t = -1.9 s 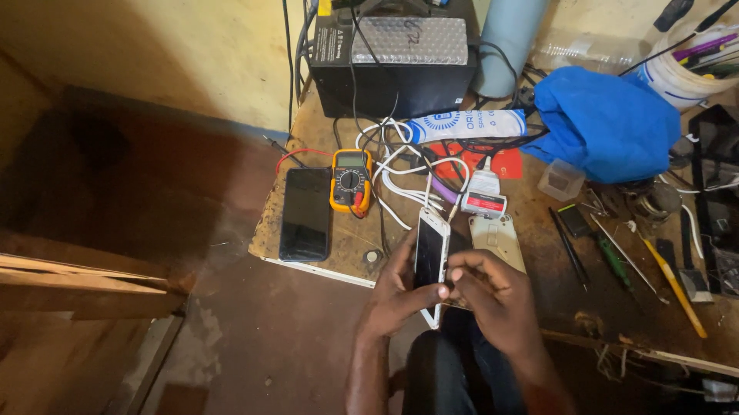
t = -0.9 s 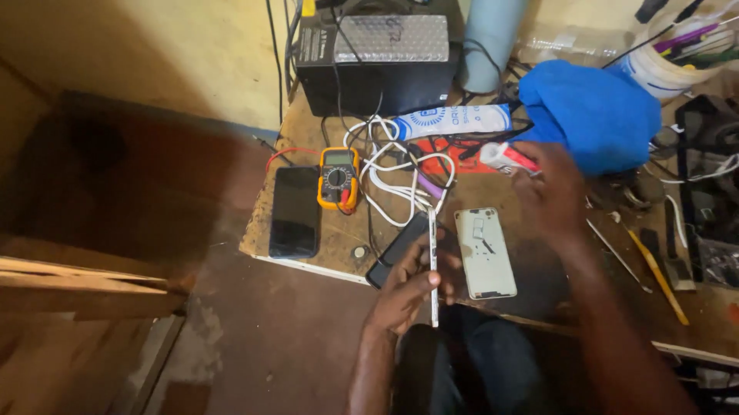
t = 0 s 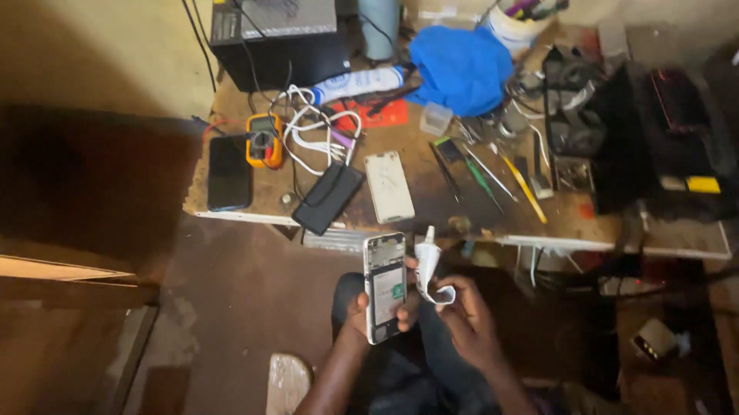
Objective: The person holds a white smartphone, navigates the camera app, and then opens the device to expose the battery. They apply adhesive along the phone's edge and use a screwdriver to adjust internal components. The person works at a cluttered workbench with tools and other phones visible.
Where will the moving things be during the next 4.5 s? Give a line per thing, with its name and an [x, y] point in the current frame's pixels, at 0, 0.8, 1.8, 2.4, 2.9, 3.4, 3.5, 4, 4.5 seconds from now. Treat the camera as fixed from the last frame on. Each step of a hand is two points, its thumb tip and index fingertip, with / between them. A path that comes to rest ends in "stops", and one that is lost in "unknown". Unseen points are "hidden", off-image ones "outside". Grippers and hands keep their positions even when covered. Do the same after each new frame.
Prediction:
white smartphone without back cover: [386, 287] [414, 344] [404, 336] [395, 323] [388, 316] [380, 301] [381, 300] [402, 310] [399, 313]
white glue tube: [428, 272] [455, 343] [449, 334] [433, 311] [421, 296] [409, 277] [410, 277] [418, 274] [440, 286]
small white glue cap: [430, 233] hidden hidden hidden hidden [440, 207] [435, 205] [424, 195] [424, 195]
left hand: [362, 299]/[416, 264] [393, 371]/[438, 327] [389, 364]/[431, 313] [382, 345]/[421, 300] [378, 344]/[411, 295] [374, 320]/[400, 276] [375, 319]/[400, 275] [410, 338]/[411, 280] [406, 335]/[414, 282]
right hand: [440, 306]/[441, 288] [463, 292]/[466, 307] [458, 290]/[461, 304] [443, 274]/[446, 286] [433, 268]/[436, 279] [432, 215]/[430, 207] [427, 213]/[429, 202] [426, 296]/[429, 272] [451, 288]/[450, 270]

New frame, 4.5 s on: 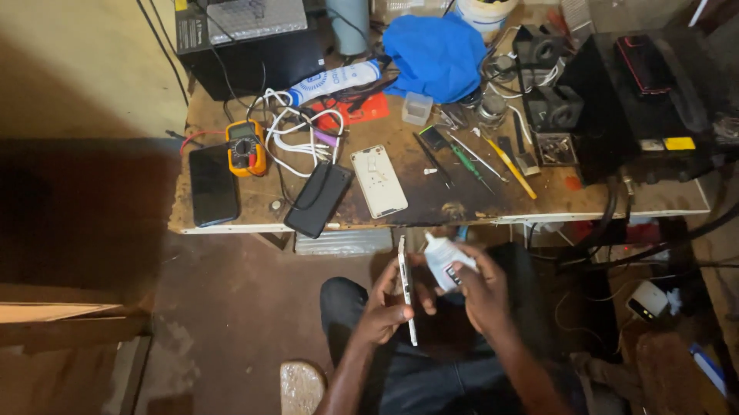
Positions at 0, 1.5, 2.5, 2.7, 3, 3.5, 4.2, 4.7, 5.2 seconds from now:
white smartphone without back cover: [406, 289] [422, 292] stops
white glue tube: [448, 263] [474, 305] [468, 314] stops
left hand: [414, 311]/[421, 258] [425, 309]/[431, 266] stops
right hand: [456, 265]/[455, 247] [464, 320]/[473, 298] [457, 326]/[460, 307] stops

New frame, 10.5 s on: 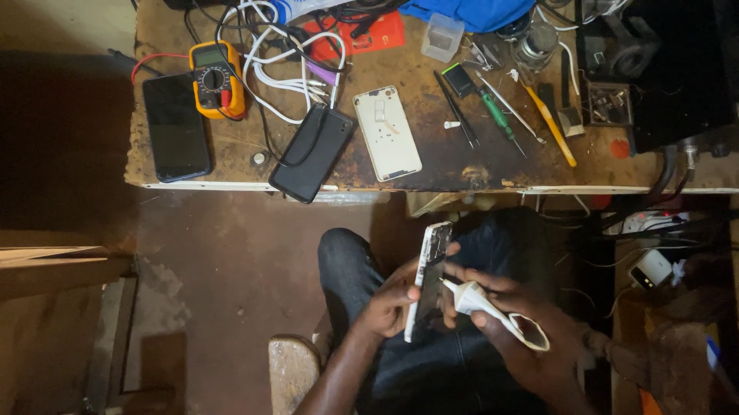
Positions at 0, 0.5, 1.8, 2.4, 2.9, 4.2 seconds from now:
white glue tube: [491, 309] [472, 304] [471, 302] [473, 302] [472, 303] [474, 309]
left hand: [417, 292]/[456, 247] [406, 292]/[466, 262] [407, 296]/[469, 266] stops
right hand: [477, 314]/[461, 296] [457, 316]/[456, 292] [459, 312]/[462, 297] [468, 310]/[466, 293] [457, 305]/[452, 318] [463, 317]/[452, 280]

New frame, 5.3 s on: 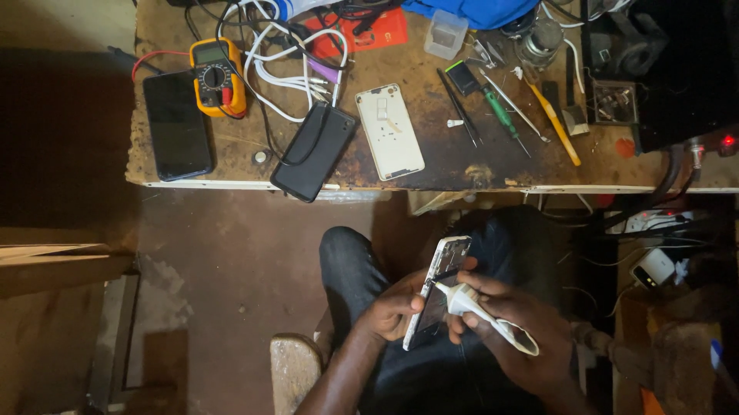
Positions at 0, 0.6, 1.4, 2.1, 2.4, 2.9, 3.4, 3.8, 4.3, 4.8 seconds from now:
white glue tube: [483, 312] [484, 319] [484, 321] [484, 325] [484, 326] [484, 329] [485, 329] [485, 329] [486, 330] [492, 329]
left hand: [419, 304]/[473, 263] [423, 306]/[471, 262] [427, 305]/[465, 254] [431, 307]/[464, 251] [435, 311]/[464, 250] stops
right hand: [467, 318]/[462, 296] [474, 329]/[473, 307] [472, 332]/[474, 307] [471, 331]/[479, 317] [472, 335]/[477, 314] [471, 334]/[468, 312] [471, 331]/[478, 315] [472, 334]/[479, 316] [473, 332]/[474, 316] [478, 332]/[481, 317]

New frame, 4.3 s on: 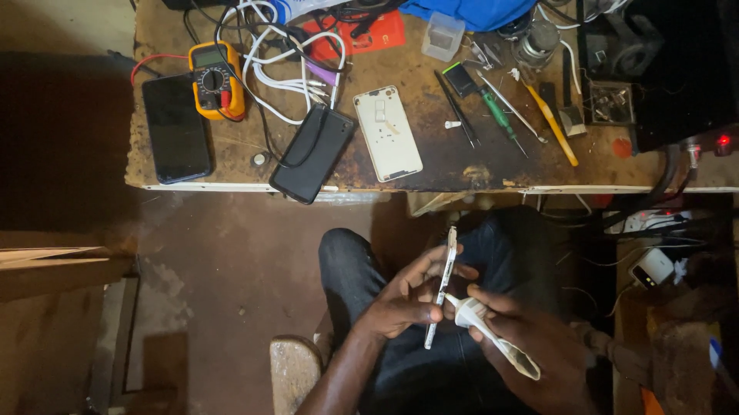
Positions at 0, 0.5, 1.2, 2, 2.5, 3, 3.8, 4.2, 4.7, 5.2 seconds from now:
white smartphone without back cover: [442, 288] [441, 287] [434, 287] [420, 268] [435, 267] [444, 274] [462, 282] [463, 282] stops
white glue tube: [487, 330] [493, 328] [492, 245] [432, 226] [429, 218] [434, 226] [447, 236] stops
small white glue cap: [453, 124] [453, 124] [453, 124] [453, 124] [453, 132] [476, 148] [471, 205] [469, 206] [471, 209] hidden
left hand: [439, 314]/[460, 249] [440, 312]/[460, 247] [427, 315]/[458, 246] [425, 301]/[425, 225] [441, 305]/[432, 229] [461, 316]/[449, 231] [466, 321]/[461, 241] stops
right hand: [475, 331]/[476, 316] [479, 332]/[482, 317] [528, 255]/[488, 235] [466, 171]/[466, 155] [450, 131]/[456, 133] [480, 149]/[469, 144] [469, 205]/[459, 195] [469, 207]/[460, 196] [474, 211]/[466, 201] [459, 221]/[469, 230]

